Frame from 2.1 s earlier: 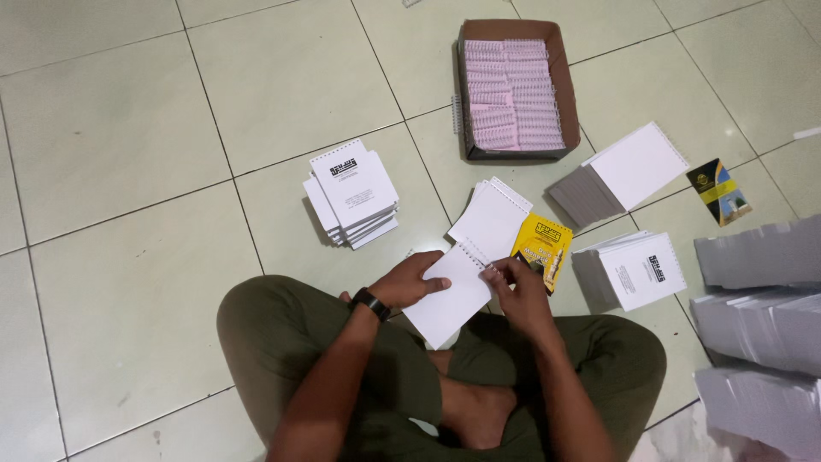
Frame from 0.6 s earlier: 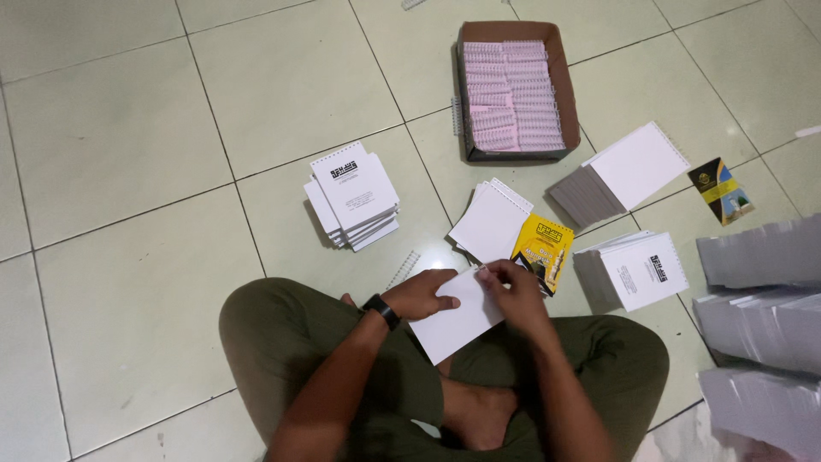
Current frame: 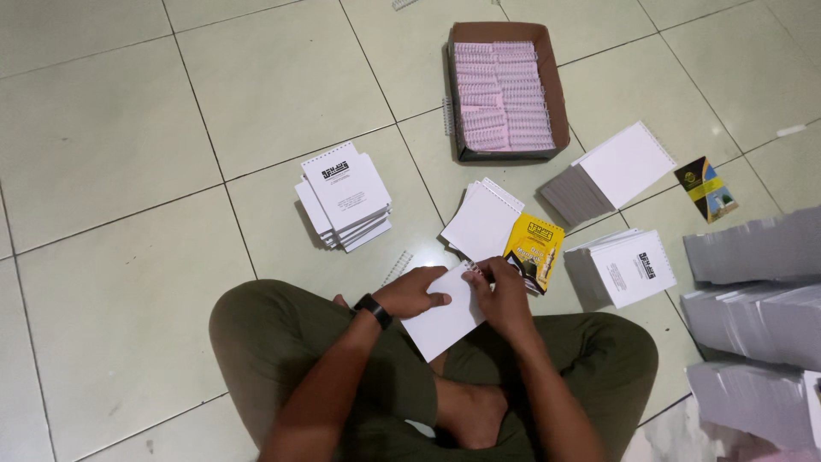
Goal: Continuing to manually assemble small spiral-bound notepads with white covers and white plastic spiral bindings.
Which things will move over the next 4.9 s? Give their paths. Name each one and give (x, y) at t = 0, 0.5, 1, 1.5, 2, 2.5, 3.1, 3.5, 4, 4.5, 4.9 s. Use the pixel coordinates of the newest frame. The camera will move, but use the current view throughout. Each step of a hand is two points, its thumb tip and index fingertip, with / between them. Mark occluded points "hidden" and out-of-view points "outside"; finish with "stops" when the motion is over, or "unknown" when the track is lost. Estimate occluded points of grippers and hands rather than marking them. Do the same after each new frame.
white spiral-bound notepad: (445, 314) (444, 308) (440, 300) (441, 298) (440, 297) (445, 307) (449, 315) (451, 316) (447, 310) (444, 299) (447, 310)
left hand: (459, 297)/(450, 268) (460, 291)/(448, 261) (452, 285)/(445, 256) (445, 286)/(445, 268) (446, 281)/(444, 259) (460, 288)/(450, 258) (459, 298)/(453, 268) (454, 301)/(449, 272) (455, 294)/(450, 265) (457, 282)/(446, 253) (461, 295)/(454, 265)
right hand: (465, 274)/(475, 274) (474, 273)/(482, 274) (476, 274)/(483, 273) (481, 272)/(481, 278) (479, 277)/(486, 279) (475, 277)/(476, 268) (471, 277)/(469, 277) (472, 278)/(469, 279) (475, 292)/(485, 286) (479, 278)/(483, 278) (470, 278)/(475, 276)

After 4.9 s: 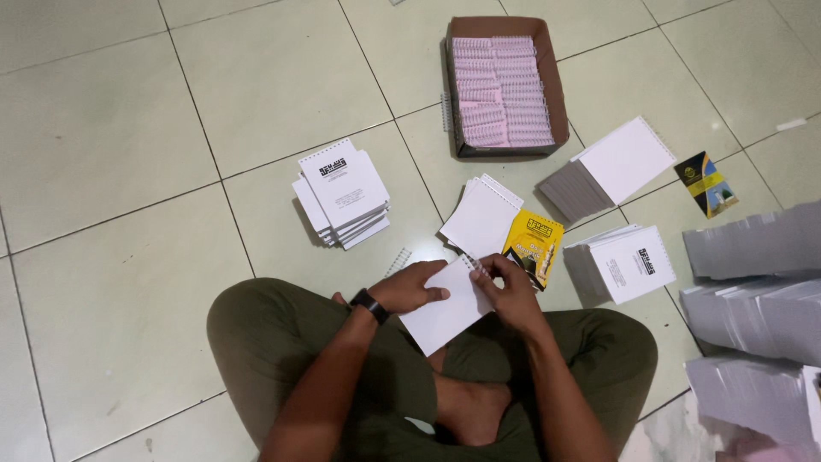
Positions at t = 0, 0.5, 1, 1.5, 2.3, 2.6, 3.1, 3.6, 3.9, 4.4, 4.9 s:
white spiral-bound notepad: (446, 307) (449, 311) (450, 291) (591, 199) (634, 147) stops
white punched page block with black logo: (340, 182) (340, 182) (340, 182) (340, 182) (340, 182) (334, 179) (348, 199) (463, 274) (459, 275) (452, 282) (453, 277)
left hand: (460, 291)/(453, 261) (459, 298)/(453, 268) (458, 277)/(452, 253) (455, 276)/(455, 268) (374, 207)/(374, 197) (331, 215)/(306, 197) (336, 209)/(288, 197) (441, 282)/(441, 264) (437, 284)/(437, 269) (440, 280)/(432, 264) (444, 275)/(436, 263)
right hand: (470, 274)/(474, 272) (473, 271)/(475, 267) (483, 265)/(484, 261) (601, 206)/(622, 199) (462, 193)/(461, 170) (358, 194)/(371, 183) (369, 220)/(380, 199) (476, 292)/(480, 278) (469, 292)/(472, 285) (463, 310)/(477, 278) (532, 279)/(525, 253)

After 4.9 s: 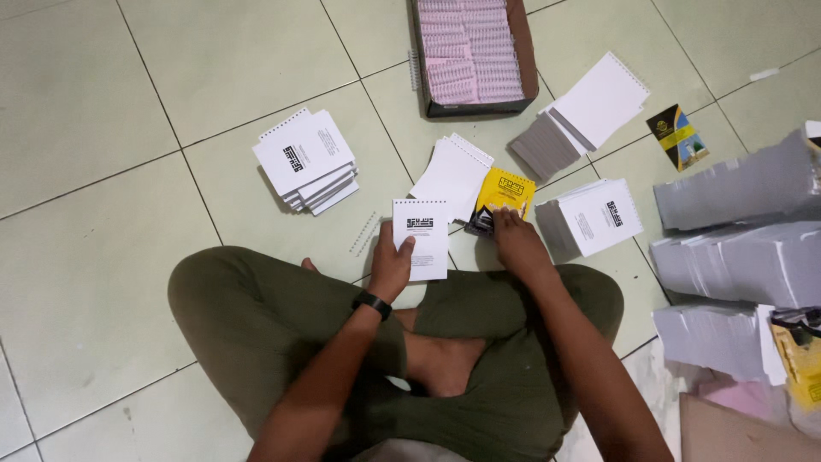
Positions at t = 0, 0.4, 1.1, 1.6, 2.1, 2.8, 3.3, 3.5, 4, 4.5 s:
white punched page block with black logo: (421, 239) (422, 240) (396, 247) (378, 234) (391, 239) (430, 232) (423, 234) (424, 235) (425, 246) (308, 196)
yellow printed notepad cover: (503, 200) (501, 211) (393, 222) (383, 219) (397, 227) hidden hidden hidden hidden hidden
blank white punched cover sheet: (450, 176) (450, 176) (450, 176) (448, 171) (442, 185) (431, 238) (424, 240) (424, 240) (425, 246) (309, 196)
left hand: (412, 238)/(404, 226) (413, 240)/(407, 227) (379, 224)/(353, 221) (367, 224)/(357, 220) (380, 230)/(370, 220) (412, 238)/(403, 219) (403, 243)/(391, 224) (403, 245)/(391, 223) (418, 249)/(405, 229) (295, 191)/(272, 169)
right hand: (502, 240)/(496, 215) (507, 242)/(498, 241) (442, 239)/(430, 221) (453, 212)/(449, 205) (466, 215)/(453, 199) (435, 243)/(444, 229) (437, 246)/(441, 245) (439, 247)/(440, 247) (437, 259)/(441, 243) (392, 246)/(376, 233)

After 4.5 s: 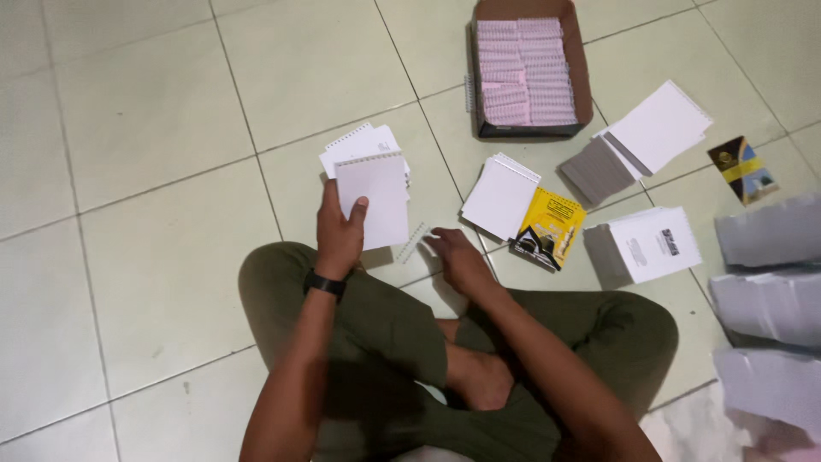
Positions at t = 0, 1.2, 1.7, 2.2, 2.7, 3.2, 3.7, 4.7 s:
white punched page block with black logo: (375, 200) (471, 261) (472, 272) (472, 279) (468, 282) (468, 283) (463, 279) (461, 274)
blank white punched cover sheet: (375, 200) (472, 259) (473, 269) (473, 277) (469, 279) (469, 281) (464, 278) (462, 273)
white spiral binding coil: (412, 243) (497, 220) (496, 231) (499, 237) (493, 240) (495, 240) (490, 236) (489, 234)
left hand: (364, 194)/(344, 174) (471, 251)/(472, 238) (480, 256)/(475, 228) (480, 265)/(476, 235) (476, 265)/(477, 236) (482, 268)/(480, 237) (474, 267)/(477, 236) (466, 266)/(470, 241)
right hand: (443, 255)/(428, 242) (499, 227)/(501, 216) (495, 240)/(494, 222) (485, 241)/(489, 239) (484, 238)/(486, 240) (493, 235)/(490, 246) (491, 236)/(493, 243) (490, 242)/(495, 251)

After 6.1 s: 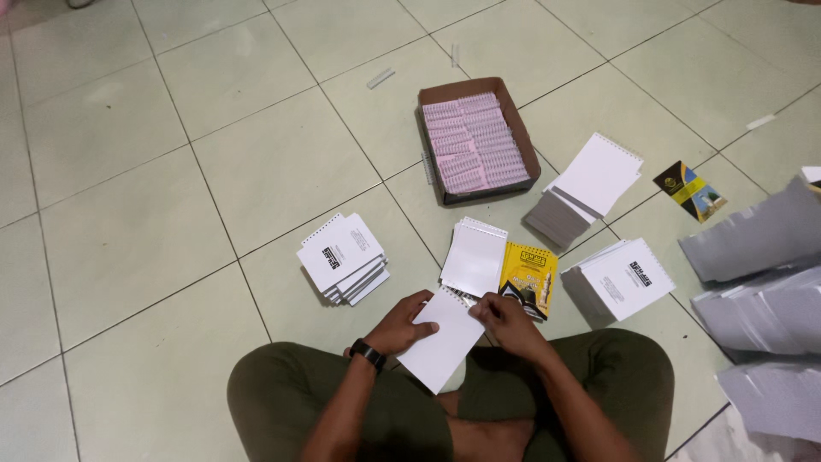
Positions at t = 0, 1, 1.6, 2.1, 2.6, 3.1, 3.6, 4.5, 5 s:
right hand: (474, 308)/(477, 318) (472, 304)/(472, 304) (467, 298)/(466, 298) (471, 299)/(472, 295) (468, 303)/(469, 296) (477, 296)/(480, 301) (477, 298)/(482, 299) (472, 307)/(468, 301) (473, 315)/(471, 315)

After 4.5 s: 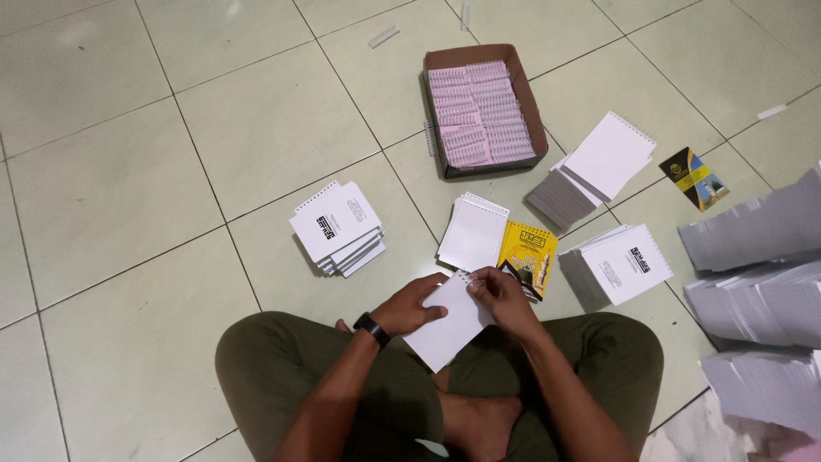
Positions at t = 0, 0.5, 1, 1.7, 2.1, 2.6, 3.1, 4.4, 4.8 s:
white punched page block with black logo: (448, 322) (445, 326) (443, 325) (443, 327) (445, 330) (440, 312) (450, 287) (612, 157) (603, 157)
blank white punched cover sheet: (448, 322) (445, 326) (443, 325) (443, 327) (445, 330) (440, 312) (450, 291) (612, 157) (603, 157)
white spiral binding coil: (470, 280) (469, 289) (465, 284) (466, 282) (468, 286) (465, 274) (450, 282) (637, 129) (624, 130)
left hand: (446, 310)/(455, 291) (445, 314)/(451, 287) (444, 312)/(449, 285) (448, 313)/(451, 281) (452, 315)/(453, 283) (440, 301)/(445, 279) (434, 298)/(435, 279) (441, 287)/(435, 272) (415, 264)/(420, 264)
right hand: (470, 287)/(466, 280) (471, 295)/(468, 295) (472, 294)/(467, 296) (459, 295)/(464, 294) (459, 286)/(461, 284) (467, 289)/(474, 286) (449, 304)/(453, 293) (603, 173)/(636, 177) (569, 206)/(589, 211)

